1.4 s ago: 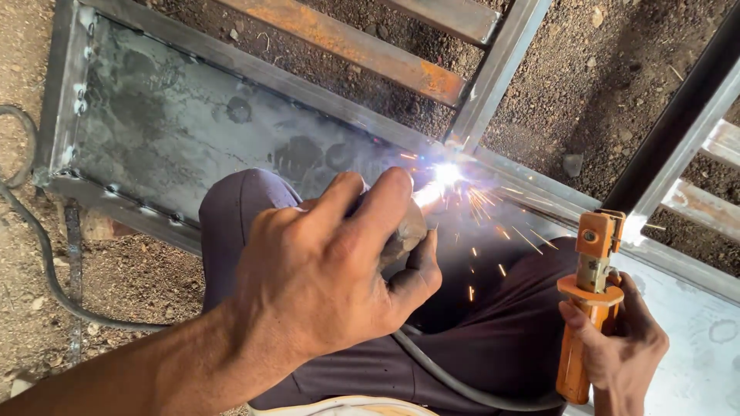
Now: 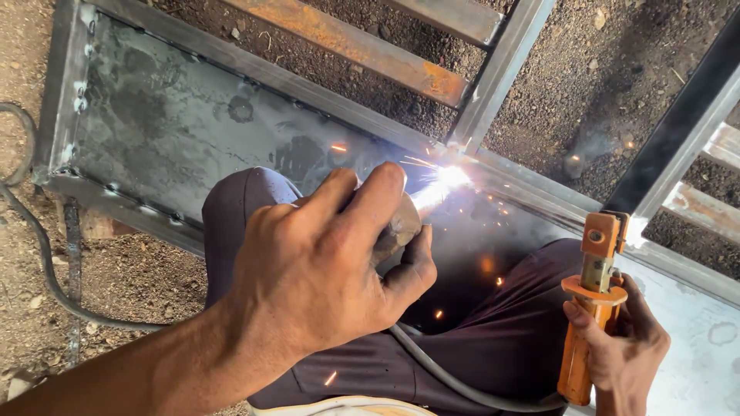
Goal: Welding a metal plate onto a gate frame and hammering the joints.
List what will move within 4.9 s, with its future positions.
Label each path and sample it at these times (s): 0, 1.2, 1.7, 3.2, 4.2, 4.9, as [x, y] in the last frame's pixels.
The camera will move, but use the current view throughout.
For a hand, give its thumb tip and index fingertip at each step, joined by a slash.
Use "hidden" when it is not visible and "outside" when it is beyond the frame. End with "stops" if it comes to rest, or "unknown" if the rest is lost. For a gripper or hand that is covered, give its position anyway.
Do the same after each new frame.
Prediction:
wooden-handled hammer: [400, 224] [270, 334] [301, 388] [301, 392] [310, 395] [378, 407]
orange electrode holder with welding rod: [594, 289] [553, 403] [484, 325] [449, 279] [459, 271] [558, 353]
left hand: [422, 237]/[395, 193] [279, 356]/[246, 317] outside/[309, 394] [313, 404]/[277, 380] [325, 406]/[290, 383] outside/[372, 380]
right hand: [571, 306]/[607, 273] [562, 400]/[623, 365] [494, 338]/[506, 312] [466, 295]/[474, 265] [469, 294]/[490, 257] [542, 372]/[599, 348]

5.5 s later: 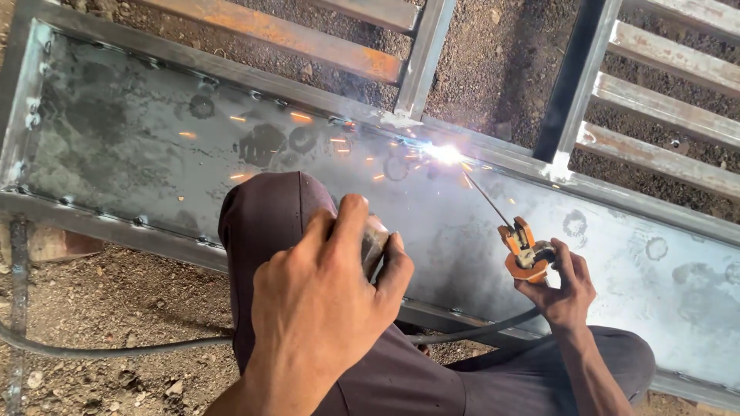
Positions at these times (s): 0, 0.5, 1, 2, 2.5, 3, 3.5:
wooden-handled hammer: [373, 243] [373, 240] [374, 240] [396, 232] [593, 118] [580, 189] [571, 238]
orange electrode holder with welding rod: [526, 255] [529, 256] [531, 254] [548, 295] [606, 325] [509, 331] [474, 281]
left hand: [397, 239]/[362, 223] [396, 239]/[360, 223] [395, 239]/[361, 215] [423, 234]/[392, 203] [706, 153]/[696, 123] [683, 280]/[677, 259] [573, 215]/[576, 199]
right hand: [514, 279]/[553, 239] [514, 282]/[556, 239] [517, 281]/[557, 240] [525, 306]/[576, 277] [577, 325]/[613, 326] [493, 347]/[547, 321] [462, 313]/[507, 291]

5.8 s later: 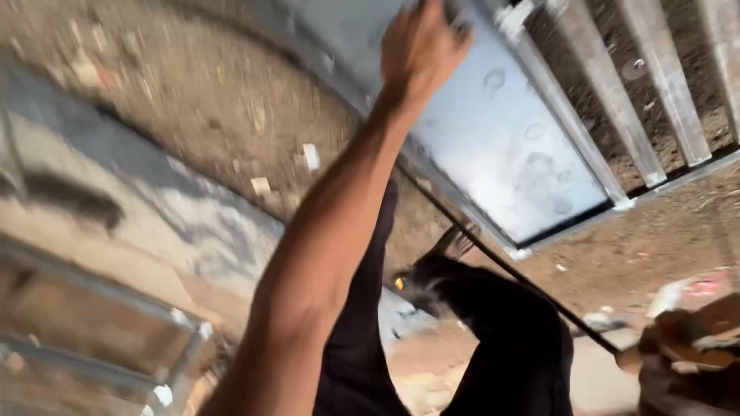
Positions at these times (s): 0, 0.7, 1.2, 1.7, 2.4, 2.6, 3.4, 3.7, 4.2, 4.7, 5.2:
wooden-handled hammer: [449, 14] [428, 49] [461, 9] outside outside outside outside outside outside outside outside
orange electrode holder with welding rod: [688, 341] [600, 88] [578, 69] [558, 51] [537, 50] [534, 49] [524, 31] [527, 29] [529, 28] [521, 37] [524, 28]
left hand: [448, 80]/[428, 61] [447, 51]/[429, 43] unknown
right hand: [648, 348]/[690, 329] [611, 77]/[648, 39] unknown

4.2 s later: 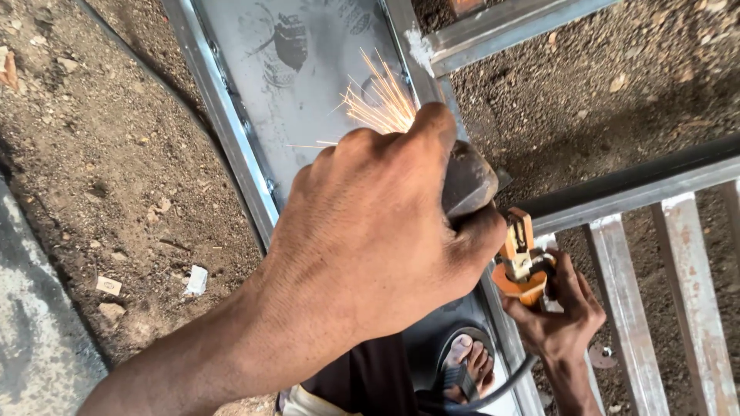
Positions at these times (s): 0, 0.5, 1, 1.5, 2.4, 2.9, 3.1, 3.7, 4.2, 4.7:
wooden-handled hammer: [468, 180] [461, 180] [448, 176] [430, 165] [438, 167] [444, 168] [442, 170] [434, 181] [435, 335] [421, 344]
orange electrode holder with welding rod: [520, 268] [508, 274] [515, 265] [516, 258] [519, 260] [519, 261] [519, 261] [530, 307] [569, 399] [542, 357]
left hand: [480, 222]/[423, 158] [474, 218]/[418, 143] [458, 209]/[407, 151] [447, 202]/[393, 158] [453, 211]/[398, 165] [457, 211]/[405, 163] [457, 212]/[405, 165] [460, 226]/[402, 159] [455, 380]/[437, 293] [458, 357]/[425, 322]
right hand: [511, 290]/[558, 247] [499, 297]/[553, 252] [501, 288]/[562, 245] [504, 280]/[561, 244] [500, 286]/[562, 243] [503, 281]/[562, 241] [504, 281]/[563, 241] [520, 326]/[566, 287] outside/[616, 385] [527, 373]/[572, 342]

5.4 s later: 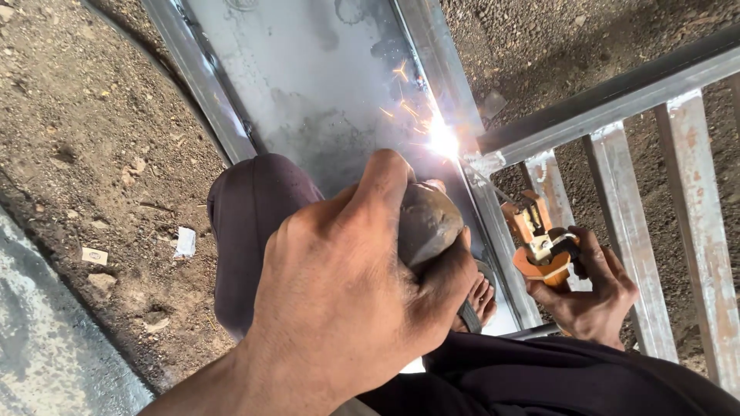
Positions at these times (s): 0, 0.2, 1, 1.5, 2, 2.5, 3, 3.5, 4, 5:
wooden-handled hammer: [428, 221] [427, 218] [423, 221] [423, 220] [418, 216] [419, 213] [423, 208] [461, 202] [475, 243] [506, 334]
orange electrode holder with welding rod: [540, 248] [540, 246] [540, 246] [539, 245] [539, 244] [539, 242] [541, 263] [550, 332] [558, 391] [483, 317]
left hand: [459, 251]/[409, 201] [458, 244]/[406, 205] [454, 246]/[396, 215] [449, 245]/[396, 213] [451, 242]/[392, 218] [451, 239]/[395, 208] [450, 231]/[404, 192] [360, 209]/[367, 160] unknown
right hand: [527, 269]/[572, 229] [525, 271]/[569, 227] [530, 270]/[567, 227] [526, 268]/[562, 229] [528, 270]/[564, 227] [529, 269]/[563, 227] [545, 288]/[589, 241] unknown

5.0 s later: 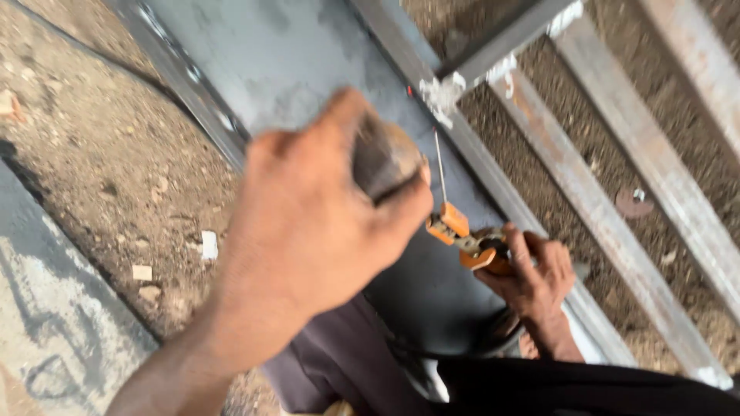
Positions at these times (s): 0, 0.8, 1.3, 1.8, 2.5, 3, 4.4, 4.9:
wooden-handled hammer: [385, 159] [382, 156] [384, 156] [373, 155] [369, 152] [364, 148] [355, 151] [359, 145]
orange electrode holder with welding rod: [474, 245] [464, 236] [464, 237] [464, 236] [464, 233] [528, 249] [529, 243] [533, 242]
left hand: [411, 158]/[372, 157] [403, 168]/[360, 142] [407, 180]/[356, 157] [395, 181]/[349, 158] [391, 177]/[347, 155] [386, 175]/[348, 138] [379, 171]/[344, 153] [377, 168]/[344, 140]
right hand: [476, 267]/[511, 227] [464, 257]/[480, 219] [463, 258]/[479, 218] [464, 257]/[481, 214] [464, 258]/[485, 213] [511, 265]/[562, 226] [518, 259]/[573, 225] [517, 257]/[566, 222]

